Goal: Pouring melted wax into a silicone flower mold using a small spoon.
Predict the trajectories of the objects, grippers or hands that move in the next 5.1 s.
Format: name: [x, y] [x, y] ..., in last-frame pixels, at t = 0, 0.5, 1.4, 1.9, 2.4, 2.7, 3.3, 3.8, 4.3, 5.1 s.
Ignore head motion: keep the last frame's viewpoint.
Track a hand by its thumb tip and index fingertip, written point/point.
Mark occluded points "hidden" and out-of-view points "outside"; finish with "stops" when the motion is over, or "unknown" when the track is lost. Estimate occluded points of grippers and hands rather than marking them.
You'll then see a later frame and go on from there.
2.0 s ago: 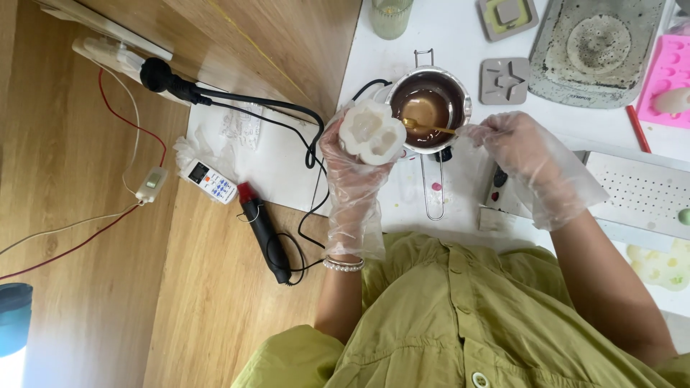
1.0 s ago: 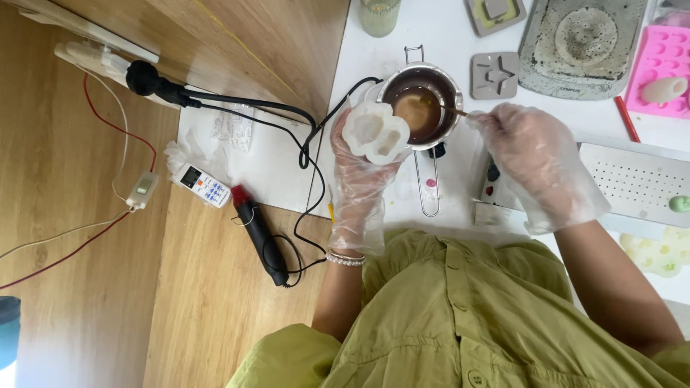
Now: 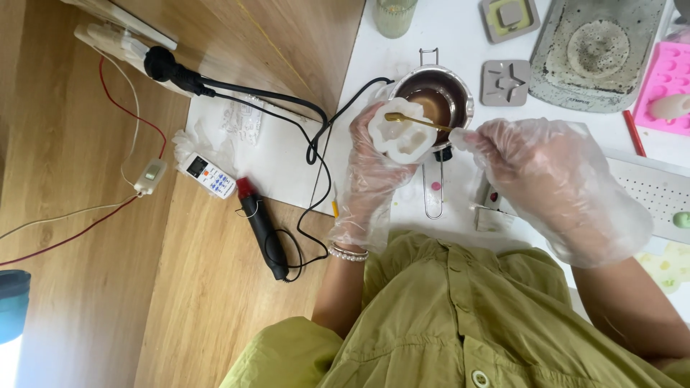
white silicone flower mold: [402, 131] [384, 137] [390, 137] [384, 138] [367, 147] [368, 146] [396, 139] [380, 147] [384, 135] [382, 135]
small gold spoon: [426, 124] [462, 109] [436, 120] [454, 121] [440, 130] [440, 127] [444, 119] [440, 133] [455, 111] [445, 133]
left hand: [431, 154]/[379, 103] [419, 160]/[366, 112] [422, 156]/[371, 111] [416, 157]/[364, 114] [398, 164]/[348, 127] [400, 163]/[348, 126] [428, 161]/[377, 111] [412, 163]/[360, 123] [417, 155]/[365, 112] [418, 155]/[362, 112]
right hand: [473, 141]/[476, 156] [487, 115]/[498, 130] [487, 133]/[479, 137] [493, 125]/[493, 137] [466, 130]/[476, 140] [485, 128]/[481, 130] [491, 136]/[489, 144] [459, 129]/[481, 147] [502, 118]/[496, 128] [472, 129]/[492, 150]

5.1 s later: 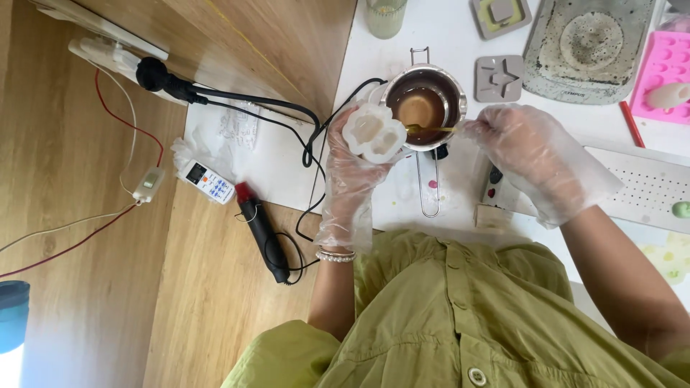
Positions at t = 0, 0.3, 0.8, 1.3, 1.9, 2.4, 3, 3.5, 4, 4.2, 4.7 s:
white silicone flower mold: [374, 134] [372, 137] [374, 128] [391, 118] [385, 120] [377, 115] [389, 114] [372, 117] [364, 117] [368, 117] [392, 115]
small gold spoon: [437, 129] [437, 127] [442, 111] [431, 99] [448, 129] [437, 124] [429, 105] [448, 112] [437, 119] [450, 103] [435, 92]
left hand: [411, 152]/[353, 112] [408, 153]/[351, 116] [411, 151]/[354, 105] [423, 136]/[375, 87] [420, 141]/[367, 92] [412, 136]/[358, 90] [424, 137]/[370, 86] [407, 140]/[353, 94] [399, 137]/[345, 92] [403, 136]/[349, 93] [425, 136]/[372, 87]
right hand: [463, 125]/[485, 145] [456, 125]/[469, 143] [486, 117]/[482, 122] [473, 111]/[483, 121] [456, 127]/[474, 140] [465, 123]/[465, 132] [481, 118]/[473, 122] [473, 114]/[486, 129] [471, 119]/[473, 131] [492, 108]/[493, 115] [482, 107]/[489, 122]

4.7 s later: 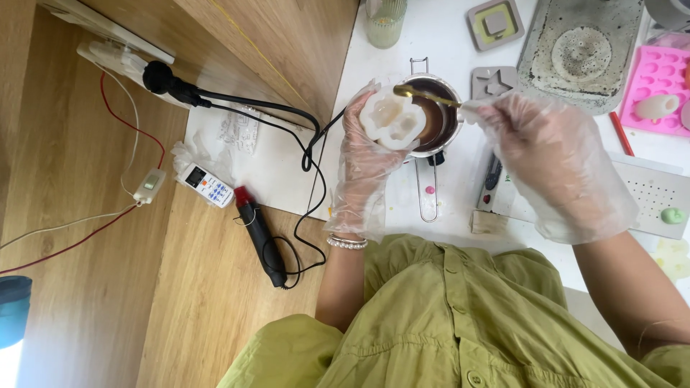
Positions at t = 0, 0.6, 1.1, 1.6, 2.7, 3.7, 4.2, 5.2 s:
white silicone flower mold: [392, 120] [369, 127] [373, 125] [394, 126] [375, 129] [371, 127] [366, 127] [377, 126]
small gold spoon: [434, 98] [430, 131] [447, 106] [437, 99] [448, 106] [436, 131] [443, 118] [445, 120]
left hand: [424, 140]/[373, 92] [400, 146]/[350, 104] [406, 148]/[354, 103] [423, 151]/[376, 102] [409, 151]/[358, 106] [405, 147]/[351, 104] [398, 146]/[347, 105] [410, 149]/[358, 104]
right hand: [479, 113]/[486, 127] [453, 128]/[456, 136] [494, 115]/[491, 119] [483, 112]/[489, 129] [495, 112]/[493, 121] [455, 131]/[474, 142] [482, 124]/[479, 131] [466, 123]/[489, 133]

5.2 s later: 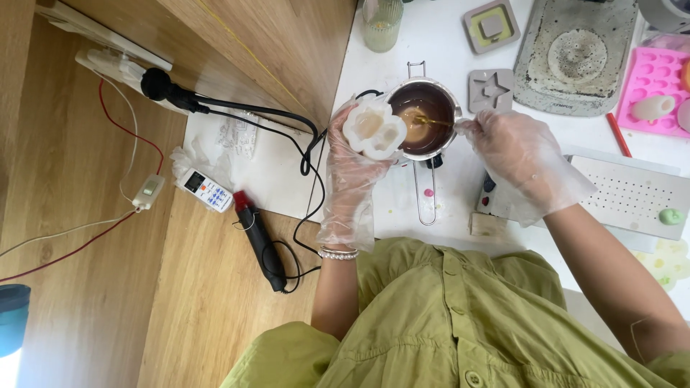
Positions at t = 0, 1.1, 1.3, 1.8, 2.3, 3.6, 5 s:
white silicone flower mold: [374, 130] [393, 131] [384, 131] [376, 132] [372, 130] stops
small gold spoon: [442, 124] [424, 120] [445, 101] [436, 135] [445, 111] [431, 138] [436, 132]
left hand: [408, 153]/[355, 109] [425, 153]/[377, 105] [418, 157]/[369, 108] [409, 153]/[355, 108] [406, 153]/[354, 107] [402, 150]/[348, 109] [405, 155]/[350, 113]
right hand: [462, 127]/[486, 136] [467, 138]/[466, 137] [486, 113]/[490, 124] [450, 135]/[470, 149] [486, 117]/[484, 121] [460, 133]/[453, 136] [452, 133]/[472, 149]

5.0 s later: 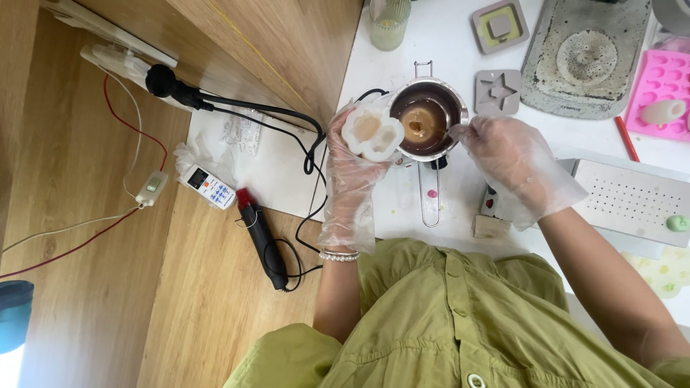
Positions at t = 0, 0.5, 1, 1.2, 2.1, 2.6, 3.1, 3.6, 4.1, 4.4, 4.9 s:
white silicone flower mold: [373, 133] [371, 131] [392, 132] [382, 132] [368, 132] [391, 133] [373, 134] [367, 132] [388, 133] [387, 131] [379, 131]
small gold spoon: [439, 130] [449, 126] [430, 125] [452, 106] [444, 123] [426, 126] [444, 127] [440, 133] [420, 128] [446, 100] [440, 138]
left hand: [407, 154]/[353, 110] [403, 154]/[353, 111] [421, 153]/[375, 106] [415, 158]/[365, 110] [403, 153]/[349, 109] [423, 157]/[375, 108] [407, 155]/[351, 112] [400, 151]/[347, 111] [420, 157]/[370, 110] [420, 156]/[371, 107] [412, 155]/[358, 110]
right hand: [455, 132]/[474, 149] [489, 134]/[487, 142] [468, 141]/[477, 150] [492, 120]/[492, 130] [482, 129]/[481, 142] [459, 144]/[472, 160] [460, 133]/[482, 143] [480, 138]/[475, 146] [462, 140]/[462, 143] [492, 115]/[485, 125] [456, 138]/[470, 149]

